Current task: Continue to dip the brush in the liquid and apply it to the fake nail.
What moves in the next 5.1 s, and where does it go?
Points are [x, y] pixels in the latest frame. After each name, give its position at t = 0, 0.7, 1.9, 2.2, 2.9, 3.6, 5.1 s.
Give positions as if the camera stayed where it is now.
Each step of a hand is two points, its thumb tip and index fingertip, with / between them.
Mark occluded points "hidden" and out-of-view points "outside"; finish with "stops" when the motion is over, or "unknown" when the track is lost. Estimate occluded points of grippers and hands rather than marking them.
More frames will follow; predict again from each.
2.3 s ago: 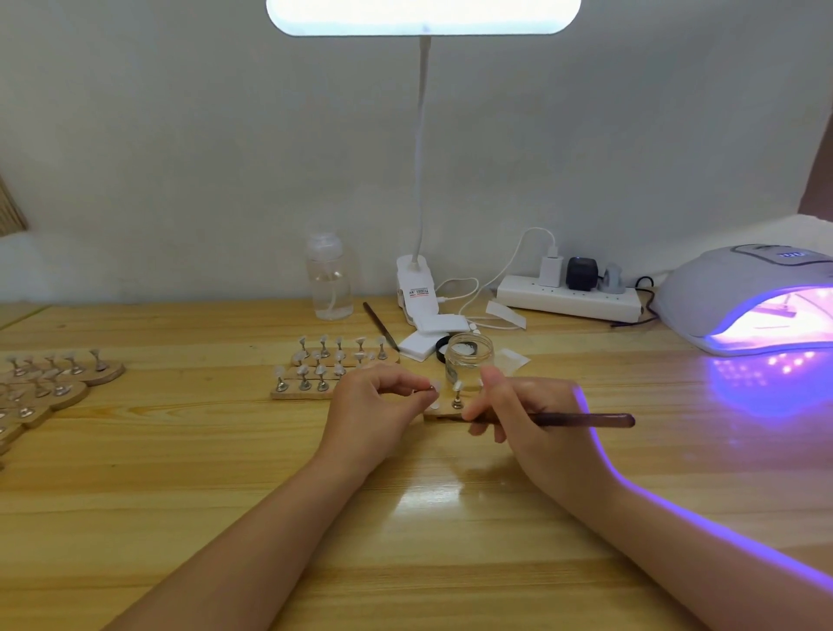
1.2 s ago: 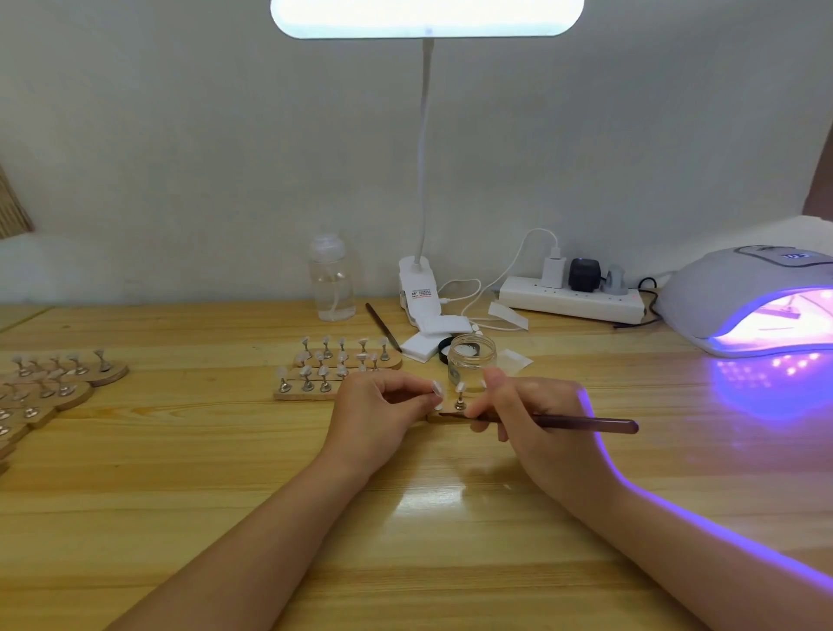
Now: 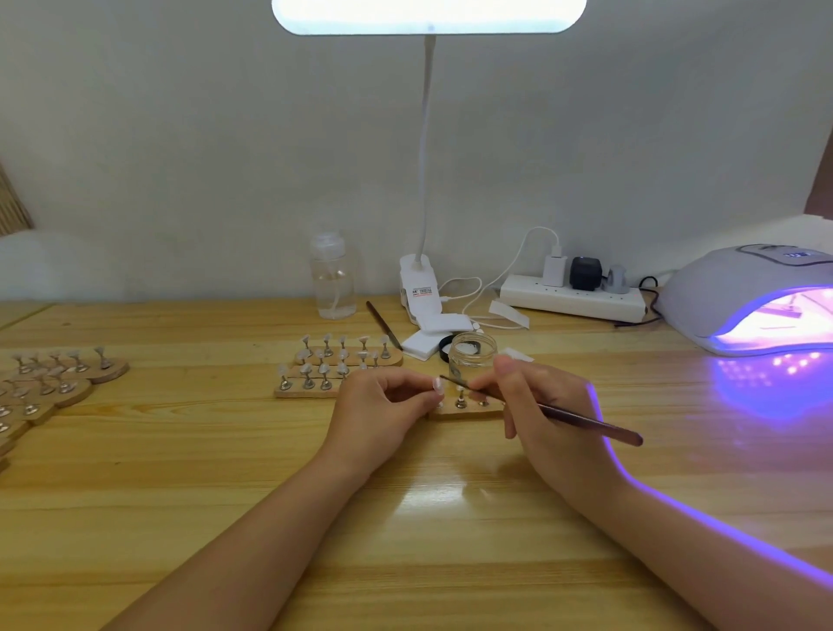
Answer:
brown-handled nail brush: [540, 409] [558, 403] [578, 385] [579, 373] [536, 303] [517, 296] [553, 416]
fake nail on metal peg: hidden hidden [462, 395] [462, 395] [461, 389] [437, 357] [449, 367]
left hand: [446, 392]/[450, 383] [451, 394]/[451, 388] [476, 405]/[469, 372] [475, 407]/[472, 377] [471, 387]/[480, 353] [450, 368]/[452, 359] [451, 374]/[458, 357]
right hand: [492, 354]/[463, 386] [521, 337]/[480, 373] [564, 315]/[503, 332] [558, 311]/[508, 348] [490, 269]/[500, 314] [478, 281]/[501, 312] [512, 356]/[478, 380]

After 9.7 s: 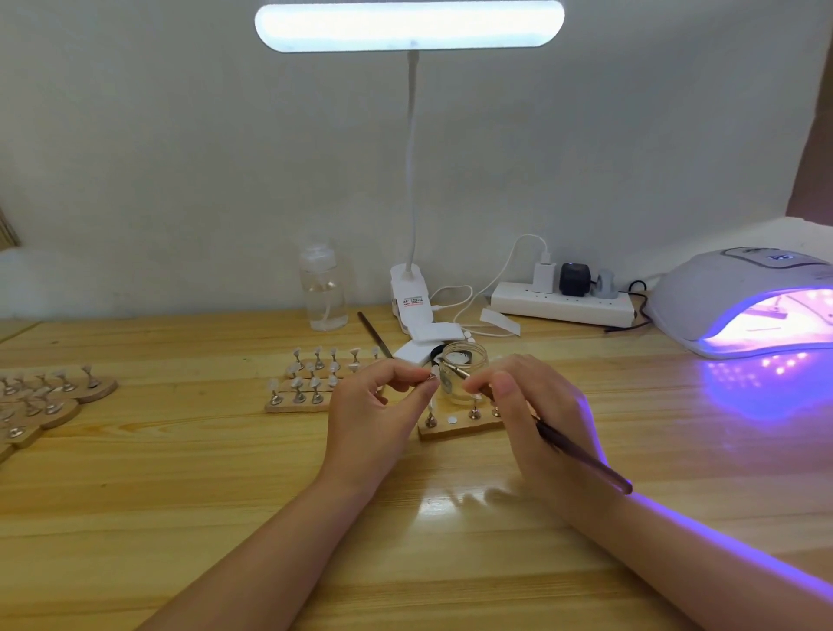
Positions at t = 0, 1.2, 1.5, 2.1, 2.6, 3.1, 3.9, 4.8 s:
left hand: [439, 381]/[439, 381] [440, 380]/[438, 379] [440, 380]/[438, 379] [440, 381]/[441, 379] [443, 381]/[442, 379] [439, 376]/[446, 363] [444, 383]/[447, 371] [446, 382]/[453, 372]

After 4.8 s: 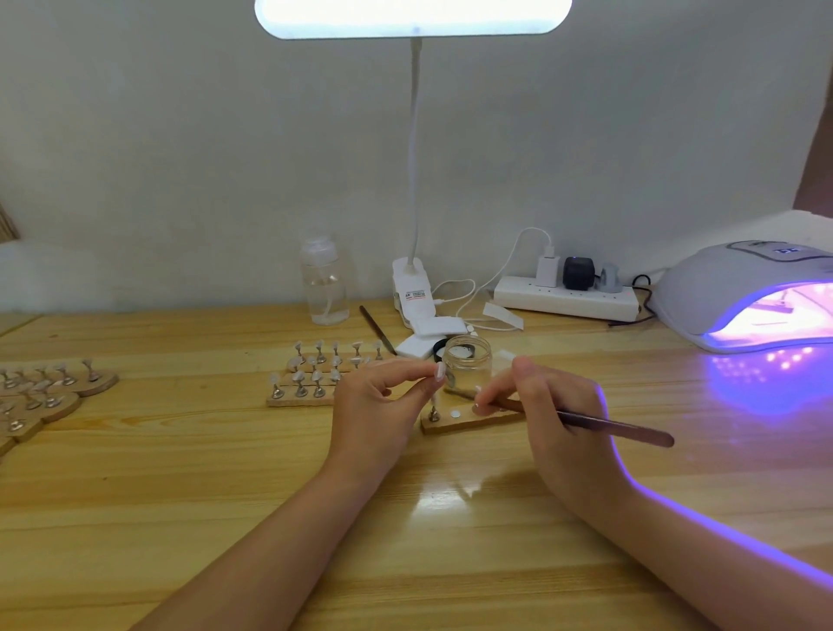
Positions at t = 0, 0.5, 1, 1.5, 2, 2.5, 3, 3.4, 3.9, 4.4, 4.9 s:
brown-handled nail brush: [558, 416] [553, 417] [538, 413] [548, 430] [533, 429] [531, 428] [544, 430] [542, 424] [552, 421] [547, 411] [557, 413]
right hand: [520, 356]/[472, 394] [511, 358]/[470, 396] [503, 358]/[464, 380] [499, 365]/[474, 399] [490, 368]/[466, 395] [488, 369]/[468, 390] [496, 365]/[469, 393] [504, 365]/[468, 385] [511, 361]/[471, 393] [512, 354]/[467, 378] [517, 354]/[473, 390]

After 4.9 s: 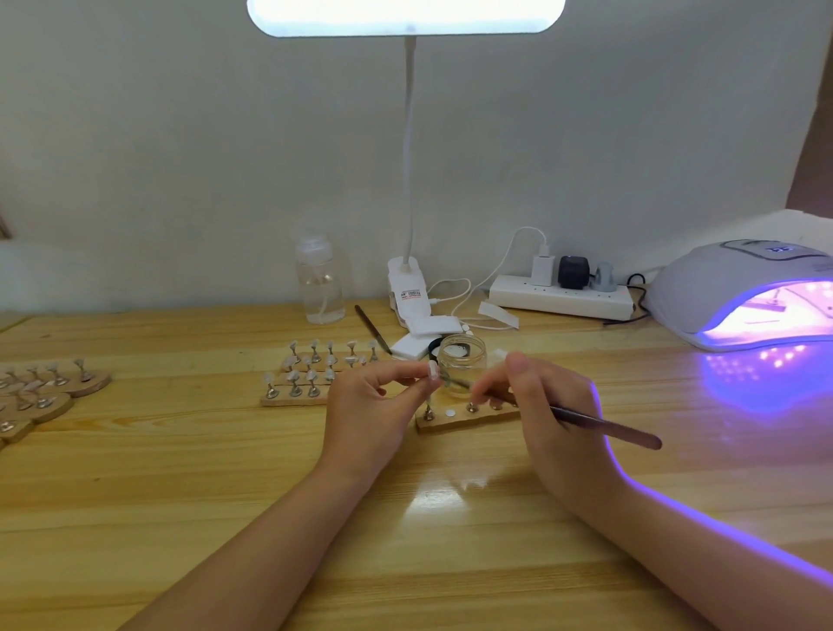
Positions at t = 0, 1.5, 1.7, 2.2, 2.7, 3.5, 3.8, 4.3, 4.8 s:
brown-handled nail brush: [551, 411] [560, 390] [559, 390] [561, 389] [568, 385] [558, 391] [559, 384] [559, 316] [482, 313]
fake nail on metal peg: [428, 410] [428, 410] [428, 410] [428, 410] [405, 406] hidden hidden hidden hidden
fake nail on metal peg: [433, 372] [454, 395] [453, 398] [449, 402] [424, 406] stops
fake nail on metal peg: [472, 406] [472, 406] [472, 406] [472, 406] [450, 404] [456, 400] [461, 397] [436, 365] [434, 358]
wooden nail holder strip: [472, 415] [472, 415] [472, 415] [475, 412] [451, 419] stops
left hand: [445, 379]/[446, 369] [469, 402]/[454, 368] [469, 402]/[454, 366] [478, 416]/[455, 360] [451, 423]/[447, 377] [463, 409]/[465, 364] [459, 403]/[474, 362] [442, 380]/[451, 365] [442, 374]/[448, 363]
right hand: [510, 352]/[467, 389] [533, 340]/[488, 355] [533, 340]/[488, 356] [536, 339]/[491, 356] [537, 332]/[499, 354] [529, 339]/[488, 360] [512, 337]/[493, 357] [501, 279]/[525, 314] [438, 307]/[467, 328]

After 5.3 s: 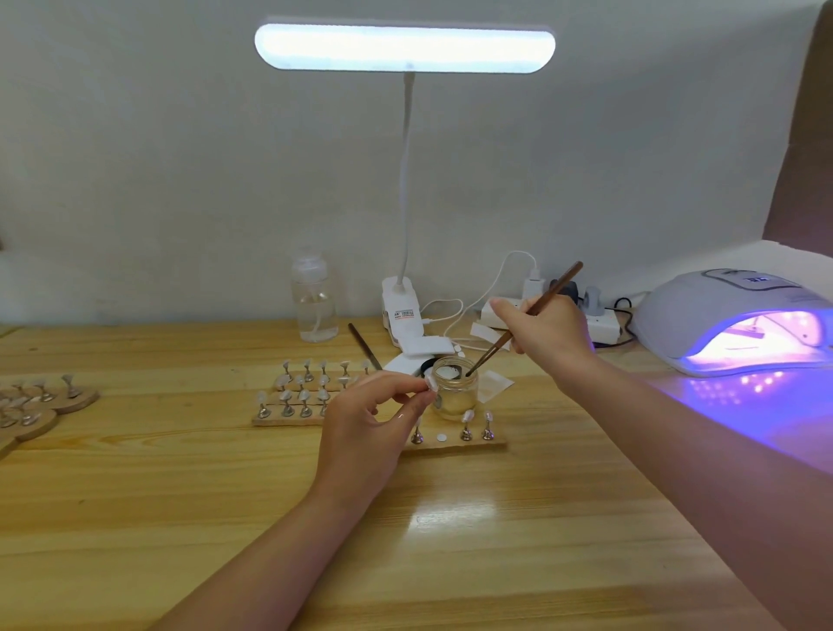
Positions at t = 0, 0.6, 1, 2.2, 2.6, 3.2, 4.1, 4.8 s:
brown-handled nail brush: [525, 320] [544, 388] [542, 415] [541, 421] [541, 418] [539, 414] [537, 417] [552, 411]
right hand: [495, 293]/[510, 333] [491, 335]/[472, 348] [502, 355]/[460, 383] [500, 359]/[460, 400] [502, 355]/[459, 391] [496, 350]/[459, 385] [485, 353]/[451, 393] [512, 350]/[469, 398]

